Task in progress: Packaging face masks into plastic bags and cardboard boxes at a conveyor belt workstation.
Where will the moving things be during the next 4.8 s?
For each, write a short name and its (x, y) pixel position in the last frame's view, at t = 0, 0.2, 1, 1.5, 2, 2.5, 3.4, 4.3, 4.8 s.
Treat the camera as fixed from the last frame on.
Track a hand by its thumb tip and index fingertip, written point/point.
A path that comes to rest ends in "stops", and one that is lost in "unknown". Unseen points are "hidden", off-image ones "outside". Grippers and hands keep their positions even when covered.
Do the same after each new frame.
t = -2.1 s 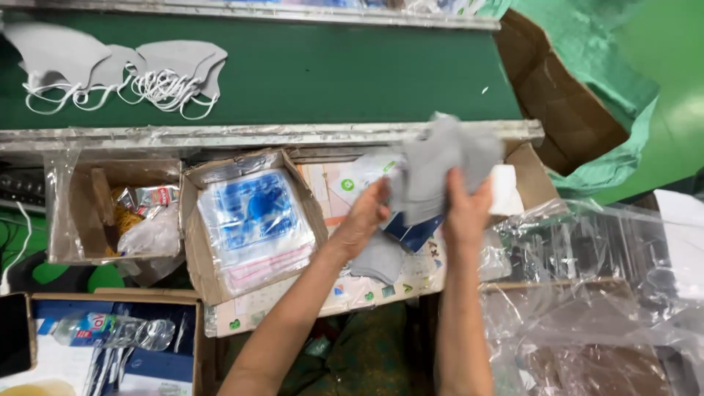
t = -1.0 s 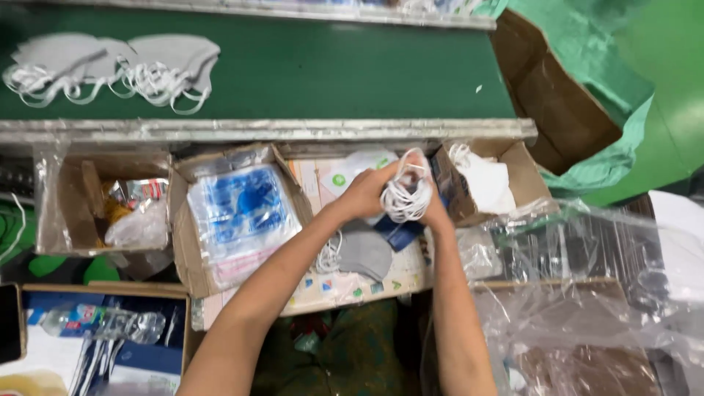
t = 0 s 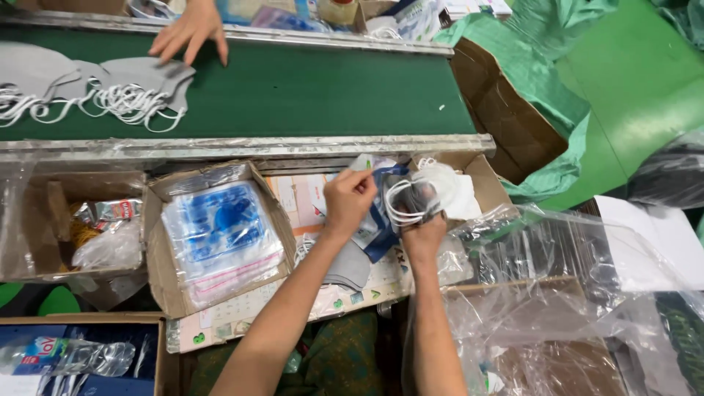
stack of gray masks: (414, 201) (399, 200) hidden hidden hidden hidden hidden hidden hidden
stack of gray masks: (345, 266) (345, 266) (345, 266) (345, 266) (346, 267) (330, 253) (360, 293) (440, 266) (391, 234)
white and navy mask pouch: (376, 198) (378, 196) (387, 235) (389, 210) (449, 176) (445, 186) stops
white and navy mask pouch: (376, 236) (376, 236) (376, 236) (376, 236) (376, 236) (376, 236) (376, 236) (352, 211) (374, 243)
left hand: (371, 178)/(373, 169) (396, 195)/(391, 154) (407, 214)/(407, 203) (405, 172)/(409, 175) (347, 276)/(355, 239) (342, 265)/(345, 258) (352, 295)/(346, 236) (382, 235)/(380, 237) (393, 239)/(383, 195)
right hand: (401, 206)/(410, 194) (407, 210)/(409, 189) (430, 221)/(430, 199) (448, 190)/(445, 180) (485, 160)/(519, 152) (337, 279)/(355, 236) (358, 282)/(363, 250) (419, 275)/(437, 262) (400, 255)/(401, 237)

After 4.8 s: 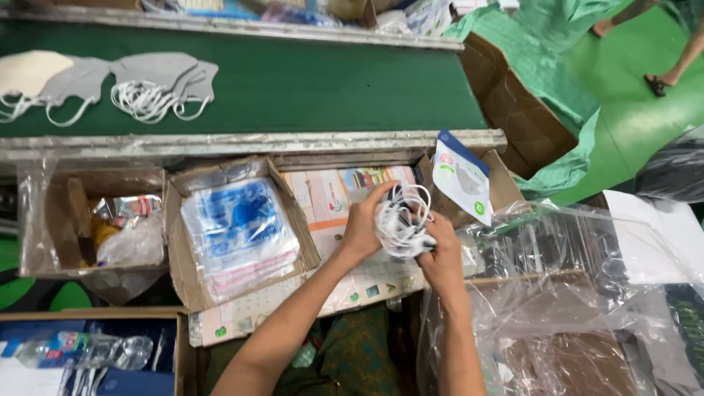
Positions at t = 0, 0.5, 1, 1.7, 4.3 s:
stack of gray masks: (404, 222) (419, 227) hidden hidden hidden
stack of gray masks: (163, 82) (163, 82) (163, 82) (163, 82) (380, 215)
white and navy mask pouch: (394, 225) (411, 240) (401, 256) (435, 191) hidden
left hand: (408, 225)/(397, 182) (405, 257)/(401, 238) (403, 250)/(402, 234) (415, 154)/(409, 137) outside
right hand: (414, 242)/(414, 224) (425, 257)/(425, 248) (416, 252)/(413, 246) (442, 205)/(511, 163) (418, 220)/(425, 201)

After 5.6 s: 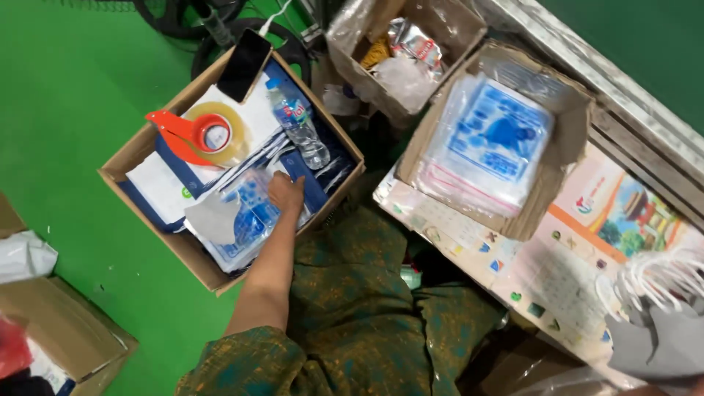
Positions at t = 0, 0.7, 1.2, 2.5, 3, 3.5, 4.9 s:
stack of gray masks: (658, 324) outside outside (628, 341) (646, 360) (644, 339) hidden
white and navy mask pouch: (299, 185) (340, 98) (608, 232) (609, 236) (587, 228) (586, 262) (671, 363)
left hand: (303, 179)/(288, 180) (383, 160)/(377, 163) (620, 299)/(623, 294) (631, 300)/(645, 287) (579, 270)/(580, 269) (618, 278)/(615, 277) outside
right hand: (703, 323)/(689, 310) outside outside/(680, 378) (573, 328)/(611, 333) (607, 343)/(617, 339) (599, 321)/(610, 327) outside

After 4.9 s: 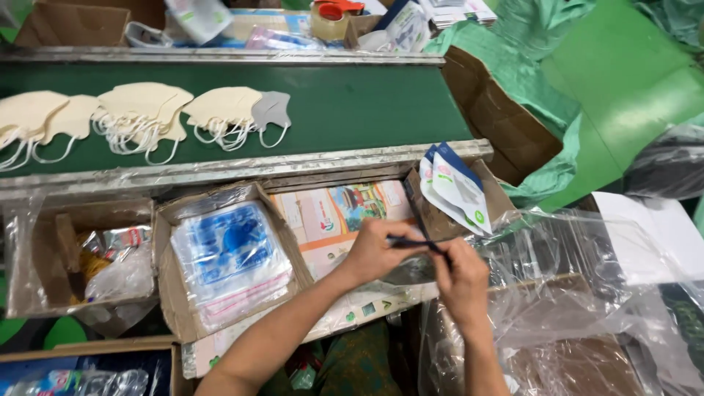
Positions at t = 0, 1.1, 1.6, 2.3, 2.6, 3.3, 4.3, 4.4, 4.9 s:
white and navy mask pouch: (412, 259) (460, 196) (460, 196) (460, 196) (460, 196) (460, 196) (460, 196) (460, 196) (474, 181)
single gray mask: (271, 109) (271, 109) (305, 112) (396, 233) (358, 274) (348, 261) outside stops
thin stack of cream masks: (223, 110) (219, 116) (229, 97) (227, 250) outside (124, 271) (107, 276) stops
left hand: (425, 248)/(423, 241) (236, 116)/(228, 112) (210, 112)/(218, 92) (227, 273)/(214, 239) outside (139, 284)/(118, 229) outside outside (220, 272)/(209, 251)
right hand: (433, 250)/(437, 245) (315, 118)/(336, 114) (303, 125)/(334, 96) (407, 243)/(415, 216) (373, 273)/(374, 247) (359, 274)/(365, 246) (264, 340)/(262, 312) (305, 311)/(308, 295) (450, 220)/(486, 168)

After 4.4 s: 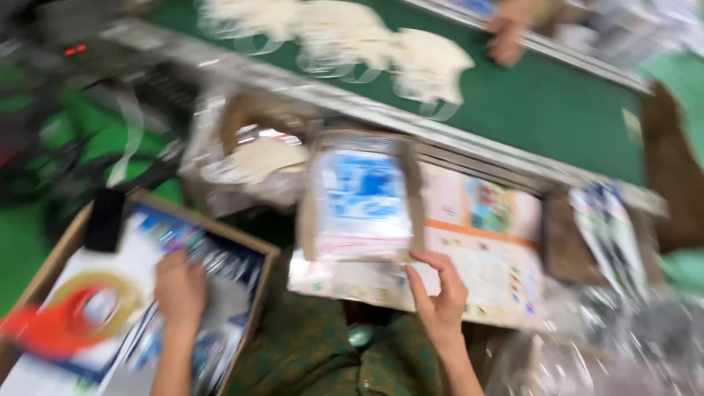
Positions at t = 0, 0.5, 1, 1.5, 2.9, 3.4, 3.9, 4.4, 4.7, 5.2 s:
white and navy mask pouch: (592, 236) (592, 236) (692, 219) (545, 181) hidden hidden hidden hidden hidden hidden
white and navy mask pouch: (608, 236) (608, 236) (697, 224) (551, 174) hidden hidden hidden hidden hidden hidden
white and navy mask pouch: (625, 236) (619, 215) (688, 231) (557, 183) hidden hidden hidden hidden hidden outside
stack of cream masks: (343, 36) (343, 36) (343, 36) (343, 36) (343, 36) (467, 85) (631, 353) (482, 246) (471, 268) (469, 295)
left hand: (198, 264)/(185, 252) (354, 201)/(356, 178) (382, 190)/(383, 164) (446, 266)/(415, 187) (427, 90)/(394, 13) (456, 88)/(461, 77) (439, 230)/(436, 209) (464, 267)/(464, 235) (469, 294)/(465, 236) (455, 304)/(471, 291)
right hand: (409, 268)/(420, 254) (565, 243)/(639, 208) outside (580, 217)/(588, 198) (424, 271)/(432, 262) (520, 245)/(554, 230) (561, 245)/(583, 221) (509, 277)/(587, 260) (461, 278)/(476, 258) (450, 282)/(474, 239)

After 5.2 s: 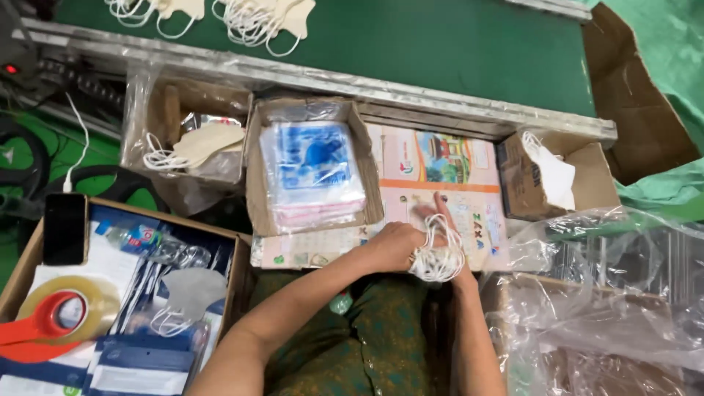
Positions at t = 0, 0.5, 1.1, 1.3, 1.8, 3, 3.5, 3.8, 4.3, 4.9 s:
stack of cream masks: (436, 251) (388, 211) (441, 203) (445, 222) (408, 206) (442, 250) (469, 286) (480, 275) (497, 288) (470, 281)
clear plastic bag: hidden hidden (323, 175) (328, 178) (370, 192) (439, 241) (461, 274) (470, 267) (484, 281) (461, 276)
cardboard tray of plastic bags: (312, 165) (308, 173) (327, 178) stops
left hand: (422, 259)/(436, 246) (266, 231)/(240, 202) (349, 189)/(346, 186) (348, 182)/(348, 185) (377, 183)/(375, 168) (444, 239)/(458, 218) (467, 266)/(492, 223) (474, 261)/(490, 210) (491, 271)/(512, 232) (439, 219)/(459, 219)
right hand: (418, 240)/(440, 197) (374, 221)/(393, 198) (423, 209)/(446, 187) (425, 232)/(448, 210) (404, 220)/(405, 205) (453, 249)/(459, 232) (503, 228)/(509, 222) (640, 363)/(647, 359) (527, 295)/(539, 259) (537, 279)/(531, 254)

